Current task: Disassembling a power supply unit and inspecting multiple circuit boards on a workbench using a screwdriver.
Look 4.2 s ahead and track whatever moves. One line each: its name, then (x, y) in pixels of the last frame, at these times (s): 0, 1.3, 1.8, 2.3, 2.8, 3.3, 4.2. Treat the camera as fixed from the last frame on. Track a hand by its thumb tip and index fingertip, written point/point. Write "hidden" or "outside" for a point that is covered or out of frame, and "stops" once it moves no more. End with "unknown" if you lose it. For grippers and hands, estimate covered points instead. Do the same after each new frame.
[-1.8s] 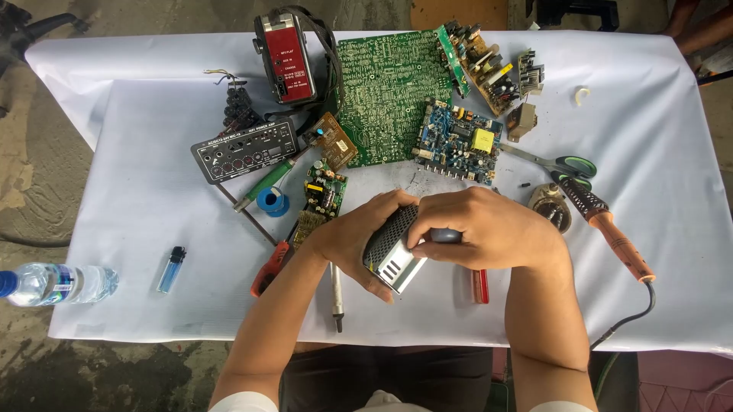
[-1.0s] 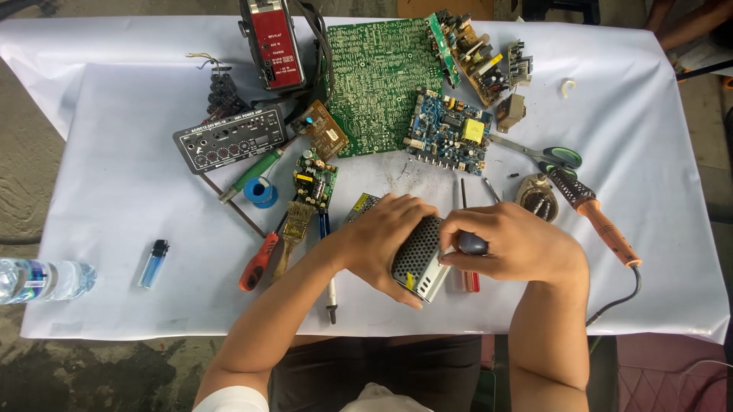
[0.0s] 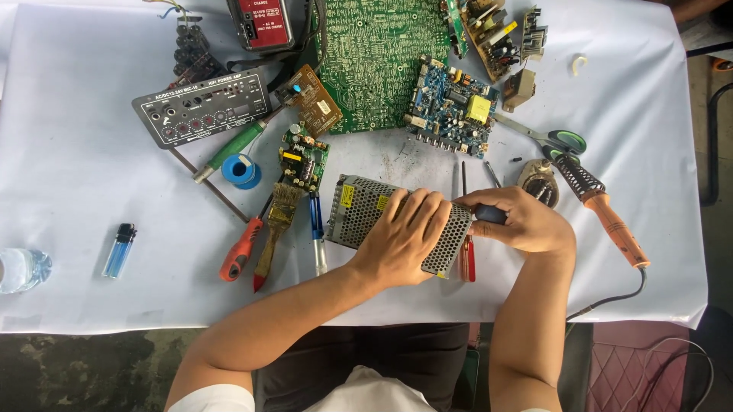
perforated metal power supply unit: (396, 225) (403, 224) (403, 225) (404, 224) (413, 213) (403, 166) (417, 216)
screwdriver with dark blue handle: (489, 214) (506, 210) (499, 209) (497, 204) (488, 190) (498, 183) (486, 200)
left hand: (428, 260)/(451, 206) (418, 271)/(444, 194) (425, 268)/(451, 199) (430, 271)/(455, 191) (402, 249)/(438, 174) (407, 226)/(396, 126) (401, 242)/(454, 190)
right hand: (466, 225)/(454, 213) (474, 230)/(471, 212) (466, 229)/(466, 206) (482, 224)/(457, 174) (459, 187)/(453, 186) (476, 169)/(460, 164) (469, 211)/(446, 184)

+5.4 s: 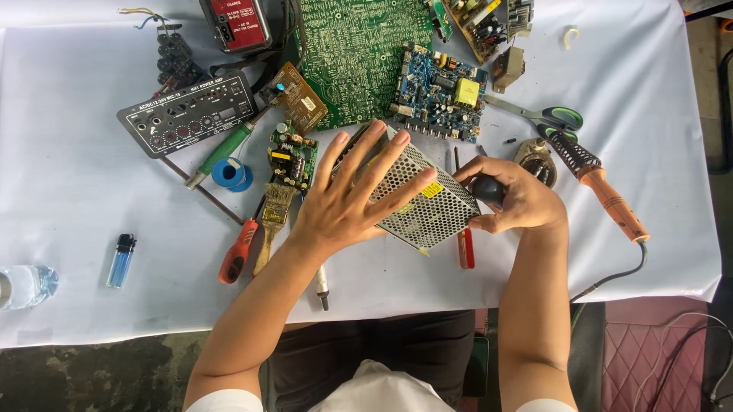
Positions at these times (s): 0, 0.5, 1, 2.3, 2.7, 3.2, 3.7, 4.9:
perforated metal power supply unit: (410, 195) (404, 195) (393, 211) (381, 197) (382, 199) (383, 198) (388, 200) (398, 210)
screwdriver with dark blue handle: (486, 189) (479, 191) (459, 194) (481, 187) (474, 192) (465, 198) (496, 196) (496, 201)
screwdriver with translucent red handle: (465, 241) (465, 241) (465, 241) (465, 241) (473, 243) (504, 276) stops
left hand: (400, 181)/(433, 174) (412, 232)/(416, 154) (382, 257)/(414, 174) (380, 227)/(431, 182) (390, 226)/(440, 192) (388, 231)/(441, 189) (392, 233)/(434, 174) (395, 243)/(418, 217)
right hand: (473, 225)/(455, 181) (467, 221)/(447, 190) (444, 206)/(431, 203) (464, 199)/(466, 190) (452, 215)/(466, 207) (450, 208)/(463, 207) (461, 211)/(469, 210) (456, 199)/(461, 203)

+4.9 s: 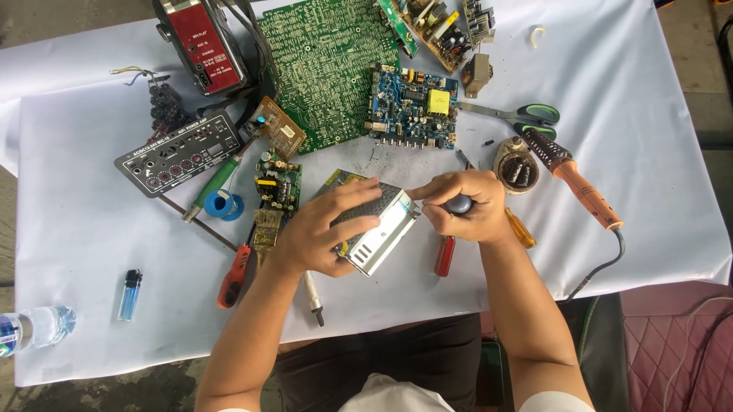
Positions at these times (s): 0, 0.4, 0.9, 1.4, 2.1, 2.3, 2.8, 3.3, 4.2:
perforated metal power supply unit: (368, 222) (358, 219) (357, 219) (355, 223) (350, 221) (349, 222) (354, 219) (355, 220) (366, 215)
screwdriver with dark blue handle: (458, 204) (457, 220) (454, 225) (454, 235) (443, 239) (439, 243) (445, 240) (446, 243) (464, 219)
left hand: (370, 253)/(385, 226) (355, 241)/(370, 240) (368, 236)/(370, 226) (365, 244)/(366, 230) (373, 235)/(373, 221) (372, 235)/(372, 223) (377, 234)/(375, 219) (383, 236)/(384, 209) (389, 226)/(403, 197)
right hand: (420, 206)/(425, 208) (420, 218)/(426, 221) (418, 227)/(425, 229) (421, 230)/(424, 231) (409, 235)/(418, 238) (405, 234)/(411, 239) (411, 231)/(419, 234) (411, 234)/(419, 236) (426, 208)/(434, 210)

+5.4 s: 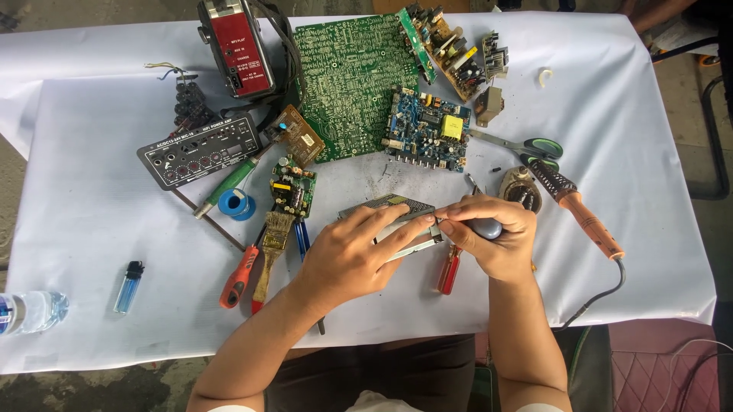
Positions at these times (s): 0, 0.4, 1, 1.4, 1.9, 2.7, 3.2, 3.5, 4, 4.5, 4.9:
screwdriver with dark blue handle: (484, 228) (484, 238) (483, 235) (479, 237) (480, 239) (471, 214) (507, 236) (492, 231) (472, 225) (472, 228) (481, 223)
right hand: (438, 225)/(449, 220) (445, 229)/(444, 200) (441, 233)/(450, 181) (443, 231)/(451, 178) (436, 237)/(444, 180) (433, 235)/(436, 169) (490, 248)/(543, 244) (474, 240)/(526, 244) (435, 224)/(439, 215) (440, 221)/(437, 216) (452, 219)/(444, 214)

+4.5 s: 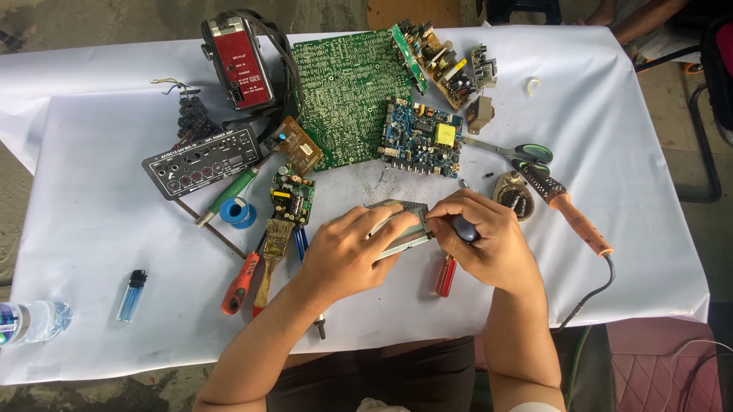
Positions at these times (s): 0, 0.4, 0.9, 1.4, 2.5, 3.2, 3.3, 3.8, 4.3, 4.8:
left hand: (399, 238)/(416, 219) (397, 237)/(413, 216) (399, 238)/(414, 204) (402, 238)/(415, 208) (402, 241)/(414, 227) (402, 242)/(424, 226) (402, 241)/(424, 227) (400, 243)/(427, 216) (404, 242)/(420, 213) (397, 245)/(403, 229)
right hand: (432, 221)/(429, 217) (443, 220)/(436, 215) (434, 210)/(430, 211) (437, 211)/(433, 213) (438, 222)/(435, 223) (434, 228)/(429, 227) (434, 228)/(430, 227) (438, 223)/(434, 225) (434, 218)/(429, 219) (447, 214)/(443, 215)

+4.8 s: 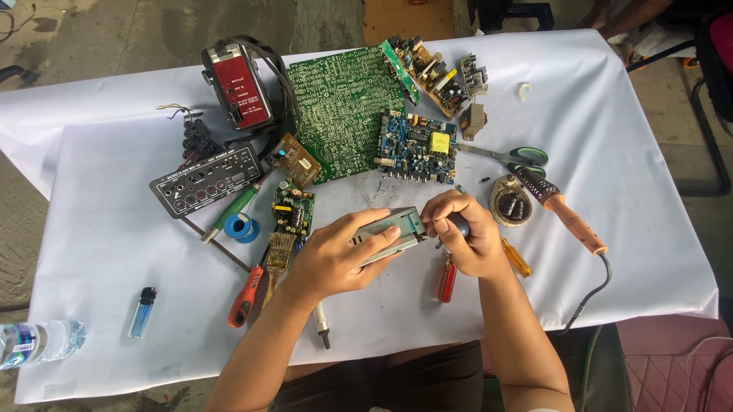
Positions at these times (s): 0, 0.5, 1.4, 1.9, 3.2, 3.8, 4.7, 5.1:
perforated metal power supply unit: (386, 235) (366, 245) (365, 245) (366, 239) (382, 239) (375, 236) (351, 228) (358, 228)
screwdriver with dark blue handle: (456, 224) (455, 248) (451, 254) (450, 250) (447, 235) (452, 233) (449, 258) (455, 261)
left hand: (393, 252)/(398, 236) (376, 264)/(378, 250) (382, 261)/(384, 244) (383, 253)/(395, 237) (391, 254)/(413, 241) (386, 252)/(395, 235) (370, 247)/(352, 224) (389, 258)/(378, 218)
right hand: (441, 219)/(437, 220) (440, 243)/(437, 246) (433, 248)/(433, 248) (432, 241)/(431, 242) (423, 232)/(417, 233) (432, 233)/(426, 234) (426, 260)/(425, 264) (432, 261)/(430, 263)

